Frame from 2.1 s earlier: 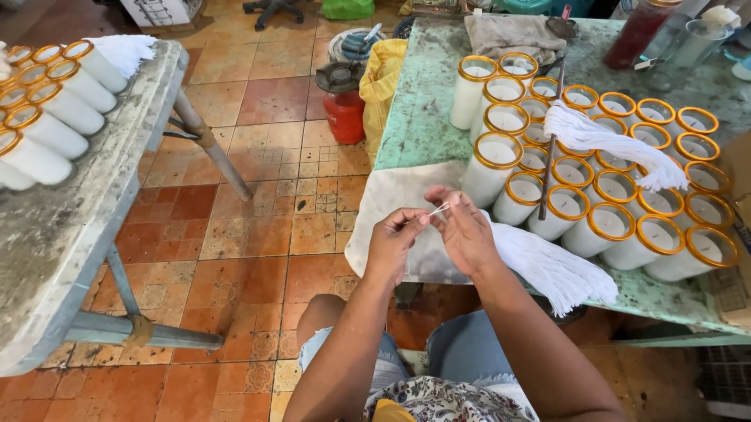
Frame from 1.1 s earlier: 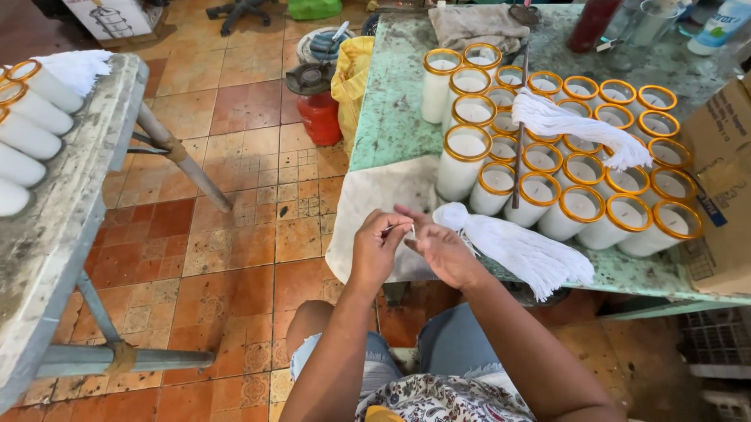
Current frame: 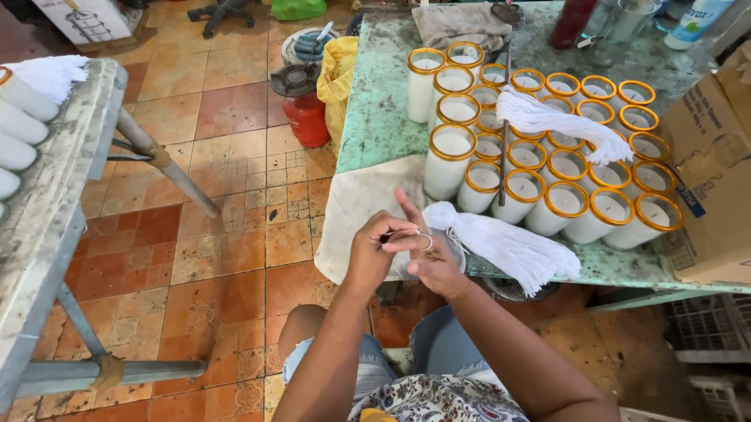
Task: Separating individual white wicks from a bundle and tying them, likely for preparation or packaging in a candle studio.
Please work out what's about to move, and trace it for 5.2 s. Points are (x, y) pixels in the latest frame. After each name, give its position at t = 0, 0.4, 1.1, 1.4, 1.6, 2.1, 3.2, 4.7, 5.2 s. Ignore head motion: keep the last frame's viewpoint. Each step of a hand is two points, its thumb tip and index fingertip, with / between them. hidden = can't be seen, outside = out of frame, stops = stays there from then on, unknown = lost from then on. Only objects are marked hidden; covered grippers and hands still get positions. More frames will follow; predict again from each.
white wick strand: (422, 239) (485, 224) (469, 232) (471, 235) (471, 235) (472, 236) (493, 284) (489, 270) (500, 250)
white wick strand: hidden hidden hidden hidden hidden hidden (251, 200) (421, 231) (391, 208)
left hand: (410, 232)/(414, 226) (421, 247)/(424, 239) (426, 205)/(428, 202) (428, 206)/(428, 206) (425, 206)/(427, 207) (425, 204)/(424, 208) (330, 175)/(336, 169) (359, 210)/(363, 211) (354, 207)/(353, 205)
right hand: (408, 275)/(388, 239) (555, 176)/(535, 169) (447, 225)/(447, 205) (446, 229)/(444, 225) (448, 229)/(445, 226) (448, 229)/(444, 228) (422, 225)/(430, 197) (497, 227)/(490, 227) (511, 228)/(505, 236)

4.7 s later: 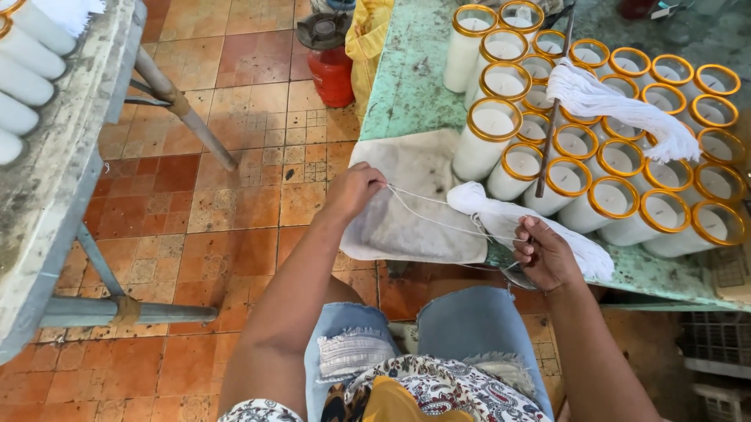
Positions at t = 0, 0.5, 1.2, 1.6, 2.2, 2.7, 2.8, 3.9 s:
white wick strand: (514, 265) (531, 247) (458, 176) (465, 173) (443, 240) (472, 180) (479, 177) (473, 180)
white wick strand: (446, 216) (417, 188) (400, 210) (421, 182) (431, 201) (428, 176) (434, 178) (430, 182)
left hand: (382, 186)/(386, 187) (377, 183)/(376, 180) (399, 175)/(406, 159) (422, 183)/(423, 174) (431, 185)/(432, 177) (423, 178)/(423, 172) (429, 184)/(428, 179) (427, 184)/(425, 179)
right hand: (529, 221)/(522, 219) (547, 225)/(538, 232) (426, 185)/(426, 179) (425, 180)/(425, 174) (422, 180)/(418, 181) (437, 177)/(435, 177) (443, 173)/(439, 176) (451, 170)/(443, 182)

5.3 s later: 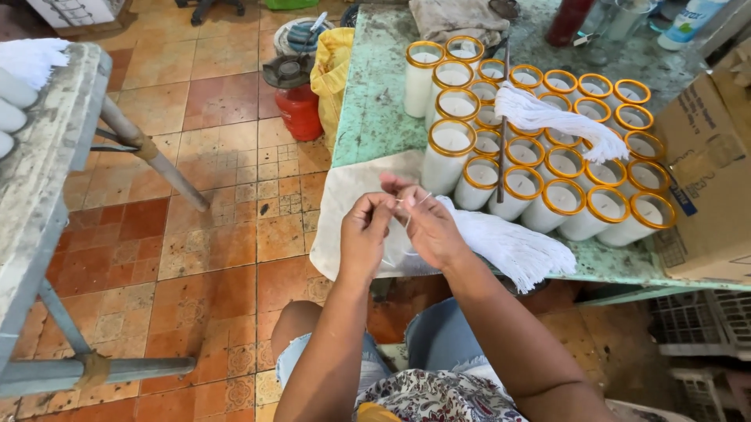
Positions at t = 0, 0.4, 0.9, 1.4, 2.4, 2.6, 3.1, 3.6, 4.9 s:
white wick strand: (420, 202) (399, 215) (415, 199) (618, 216) (457, 224) (451, 228) (474, 227) (431, 218) (459, 268)
white wick strand: hidden hidden hidden hidden hidden (414, 203) (289, 222) (382, 251) (400, 241)
left hand: (391, 199)/(395, 198) (394, 204)/(394, 207) (405, 214)/(406, 215) (414, 217)/(419, 215) (421, 203)/(421, 206) (404, 199)/(407, 202) (248, 171)/(252, 175) (390, 209)/(393, 210) (341, 223)/(345, 224)
right hand: (405, 198)/(405, 209) (390, 232)/(400, 241) (385, 227)/(388, 171) (561, 200)/(563, 194) (436, 229)/(435, 223) (435, 230)/(432, 222) (447, 224)/(447, 210) (406, 228)/(400, 228) (481, 215)/(481, 216)

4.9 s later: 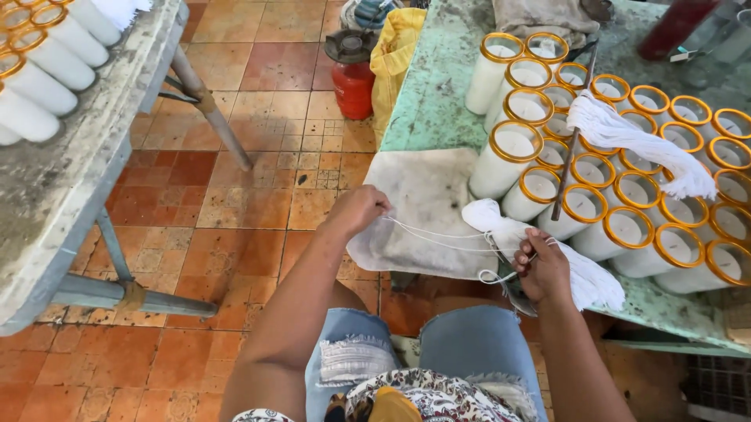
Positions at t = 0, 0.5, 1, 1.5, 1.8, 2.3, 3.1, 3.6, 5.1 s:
white wick strand: (495, 278) (497, 280) (498, 279) (562, 254) (476, 232) (492, 228) (483, 220) (496, 216) (464, 243)
white wick strand: (440, 238) (443, 233) (442, 235) (426, 214) (416, 246) (451, 229) (451, 209) (459, 215) (454, 232)
left hand: (385, 209)/(388, 210) (393, 216)/(391, 215) (390, 224)/(387, 222) (356, 199)/(354, 200) (415, 204)/(419, 180) (452, 231)/(454, 223) (444, 213)/(442, 208) (456, 218)/(453, 216) (458, 221)/(460, 216)
right hand: (532, 228)/(530, 229) (534, 230)/(534, 231) (534, 229)/(532, 232) (524, 242)/(527, 242) (451, 235)/(448, 232) (457, 229)/(455, 223) (453, 217)/(454, 215) (467, 210)/(465, 210) (439, 277)/(427, 253)

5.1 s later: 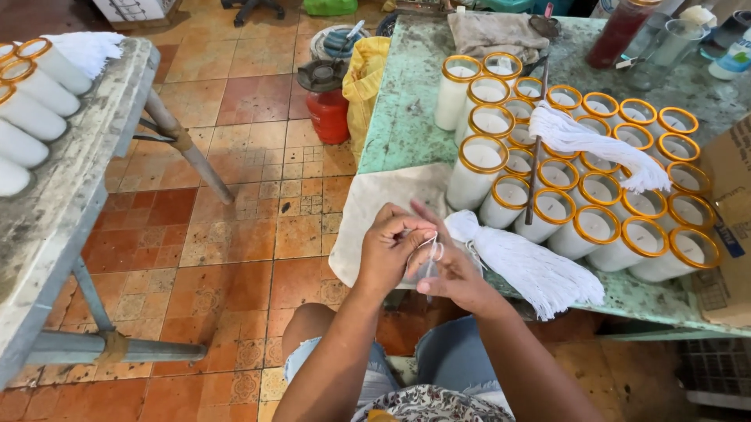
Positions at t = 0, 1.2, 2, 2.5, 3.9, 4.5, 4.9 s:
white wick strand: (437, 251) (489, 245) (484, 251) (500, 283) (490, 285) (501, 262) (480, 242)
white wick strand: hidden hidden (398, 195) (443, 241) (436, 235) (411, 261) (443, 240)
left hand: (431, 232)/(432, 226) (449, 215)/(446, 217) (332, 169)/(331, 173) (437, 242)/(439, 240) (378, 220)/(375, 219) (371, 224)/(376, 222) (441, 244)/(446, 237)
right hand: (416, 286)/(403, 265) (467, 248)/(468, 233) (461, 254)/(463, 238) (425, 251)/(427, 236) (518, 238)/(512, 243) (472, 262)/(472, 262) (450, 244)/(448, 241)

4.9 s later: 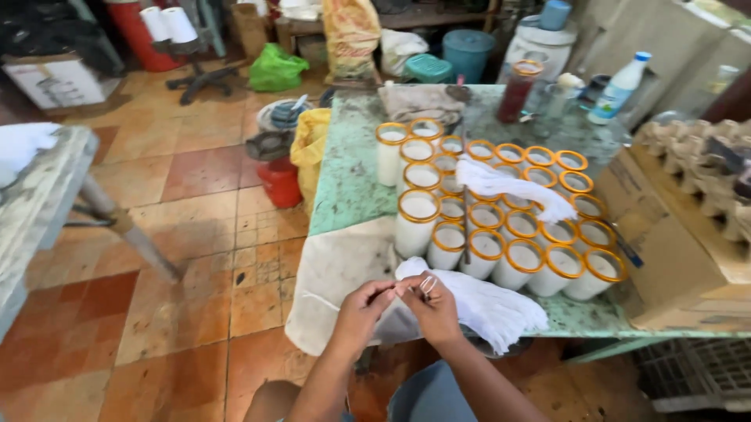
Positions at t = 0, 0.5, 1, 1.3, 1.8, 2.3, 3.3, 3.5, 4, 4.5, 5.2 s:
white wick strand: (428, 284) (410, 322) (418, 291) (425, 292) (421, 295) (430, 288) (415, 315) (406, 319) (419, 297) (556, 290) (436, 299)
white wick strand: (394, 287) (400, 298) (394, 285) (395, 288) (394, 298) (392, 293) (400, 308) (400, 308) (411, 310) hidden hidden
left hand: (393, 291)/(397, 283) (398, 297)/(400, 298) (388, 287)/(390, 286) (392, 294)/(390, 288) (388, 299)/(390, 306) (384, 294)/(387, 301) (390, 301)/(393, 304) (393, 301)/(400, 304) (402, 307)/(405, 318) (396, 284)/(397, 280) (404, 256)/(402, 261)
right hand: (401, 290)/(399, 287) (397, 298)/(395, 304) (396, 287)/(397, 293) (402, 295)/(400, 299) (394, 297)/(396, 296) (404, 287)/(408, 298) (392, 334)/(389, 319) (393, 340)/(395, 346) (393, 314)/(395, 268) (513, 299)/(509, 273) (416, 318)/(420, 292)

